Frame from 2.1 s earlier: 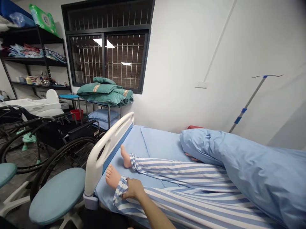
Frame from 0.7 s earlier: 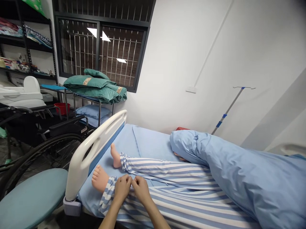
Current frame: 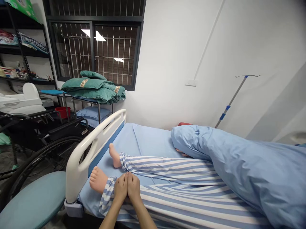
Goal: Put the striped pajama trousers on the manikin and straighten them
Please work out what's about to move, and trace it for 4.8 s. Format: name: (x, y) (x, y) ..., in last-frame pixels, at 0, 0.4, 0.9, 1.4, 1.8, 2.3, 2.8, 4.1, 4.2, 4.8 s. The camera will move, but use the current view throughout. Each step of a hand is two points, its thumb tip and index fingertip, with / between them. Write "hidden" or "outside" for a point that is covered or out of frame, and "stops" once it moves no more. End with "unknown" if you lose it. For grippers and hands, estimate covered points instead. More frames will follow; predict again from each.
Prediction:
left hand: (128, 174)/(130, 178) (133, 165)/(132, 174) (131, 172)/(132, 179) (133, 173)/(134, 181) (133, 173)/(134, 180) (138, 172)/(138, 180) (138, 174)/(139, 181) (148, 172)/(148, 180) stops

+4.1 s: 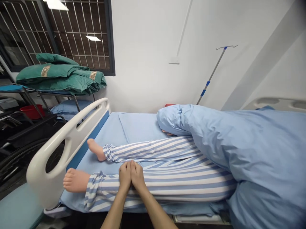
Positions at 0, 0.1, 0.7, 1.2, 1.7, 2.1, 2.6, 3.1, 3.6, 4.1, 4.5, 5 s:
blue and white striped pajama trousers: (162, 172) (163, 175) (158, 177) (153, 176) (156, 176) (156, 176) (156, 178) (156, 178) (154, 177) (153, 177) (155, 178) (157, 175)
left hand: (131, 164)/(132, 171) (130, 164)/(131, 172) (131, 164)/(132, 171) (130, 164)/(132, 171) (134, 166)/(133, 174) (143, 163)/(143, 171) (144, 166)/(144, 174) (147, 168)/(144, 176) (152, 163)/(150, 171) (151, 165)/(152, 173) (153, 166)/(153, 175) (161, 162)/(160, 171)
right hand: (133, 163)/(129, 170) (132, 163)/(128, 170) (133, 163)/(129, 171) (133, 163)/(130, 172) (140, 165)/(139, 175) (145, 163)/(144, 172) (147, 162)/(148, 172) (151, 164)/(152, 173) (153, 162)/(153, 171) (154, 162)/(155, 171) (156, 166)/(156, 175) (163, 162)/(163, 172)

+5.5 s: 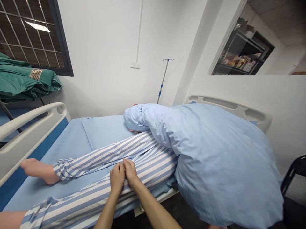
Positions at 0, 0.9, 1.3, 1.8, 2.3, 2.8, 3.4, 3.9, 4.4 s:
blue and white striped pajama trousers: (116, 174) (118, 173) (118, 175) (118, 175) (118, 172) (118, 174) (126, 176) (130, 172) (121, 173)
left hand: (122, 163)/(124, 171) (131, 158)/(131, 167) (132, 164)/(134, 168) (134, 167)/(135, 171) (133, 155)/(136, 164) (139, 163)/(142, 171) (136, 164)/(136, 173) (66, 188)/(65, 200) (69, 191)/(71, 194)
right hand: (124, 159)/(127, 167) (134, 160)/(133, 168) (135, 160)/(136, 168) (137, 159)/(140, 167) (141, 156)/(142, 166) (139, 156)/(143, 164) (142, 157)/(144, 164) (141, 158)/(144, 165) (113, 164)/(119, 170)

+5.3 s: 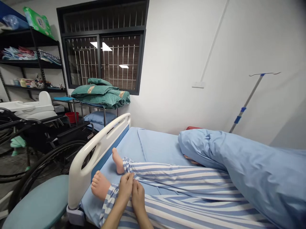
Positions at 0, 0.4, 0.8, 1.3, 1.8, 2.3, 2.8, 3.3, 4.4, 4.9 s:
left hand: (133, 173)/(130, 182) (133, 184)/(134, 185) (132, 187)/(134, 182) (137, 176)/(139, 184) (138, 184)/(140, 189) (138, 182)/(142, 190) (143, 175)/(144, 185) (144, 183)/(145, 193) (151, 177)/(151, 188) (149, 182)/(151, 191)
right hand: (134, 180)/(129, 187) (135, 180)/(132, 189) (134, 180)/(133, 189) (141, 179)/(135, 186) (141, 180)/(138, 189) (141, 181)/(138, 190) (144, 180)/(140, 188) (147, 180)/(146, 189) (153, 182)/(147, 188) (152, 181)/(147, 188)

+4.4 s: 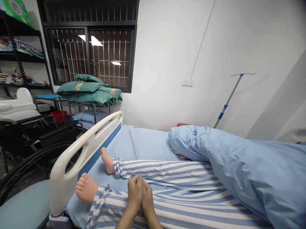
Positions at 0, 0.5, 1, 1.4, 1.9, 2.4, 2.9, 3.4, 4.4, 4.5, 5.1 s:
blue and white striped pajama trousers: (175, 195) (173, 196) (175, 198) (177, 199) (178, 201) (176, 200) (180, 203) (178, 202) (175, 202) (177, 202) (177, 200)
left hand: (140, 175)/(139, 185) (138, 180)/(141, 188) (140, 181)/(141, 191) (141, 180)/(142, 190) (145, 182)/(149, 191) (145, 183)/(149, 192) (146, 184)/(149, 195) (154, 184)/(156, 194) (155, 186)/(157, 197) (155, 186)/(157, 197) (161, 188)/(164, 198)
right hand: (141, 179)/(136, 185) (140, 179)/(136, 186) (143, 182)/(140, 190) (144, 181)/(141, 189) (147, 180)/(145, 189) (151, 182)/(151, 193) (150, 185)/(149, 194) (156, 183)/(154, 191) (157, 184)/(155, 193) (158, 184)/(156, 193) (164, 184)/(161, 192)

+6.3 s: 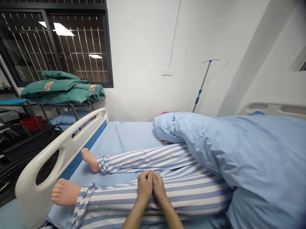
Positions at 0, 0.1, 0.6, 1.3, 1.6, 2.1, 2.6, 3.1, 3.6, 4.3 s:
left hand: (150, 171)/(150, 181) (150, 174)/(152, 183) (149, 176)/(152, 186) (155, 174)/(154, 183) (158, 175)/(158, 185) (156, 176)/(158, 186) (162, 172)/(160, 181) (168, 174)/(171, 184) (171, 176)/(172, 186) (179, 174)/(180, 184)
right hand: (151, 170)/(148, 179) (151, 170)/(148, 178) (150, 170)/(151, 181) (159, 172)/(160, 181) (160, 172)/(161, 180) (161, 170)/(165, 179) (170, 170)/(171, 180) (172, 169)/(173, 178) (175, 172)/(177, 181) (182, 171)/(183, 180)

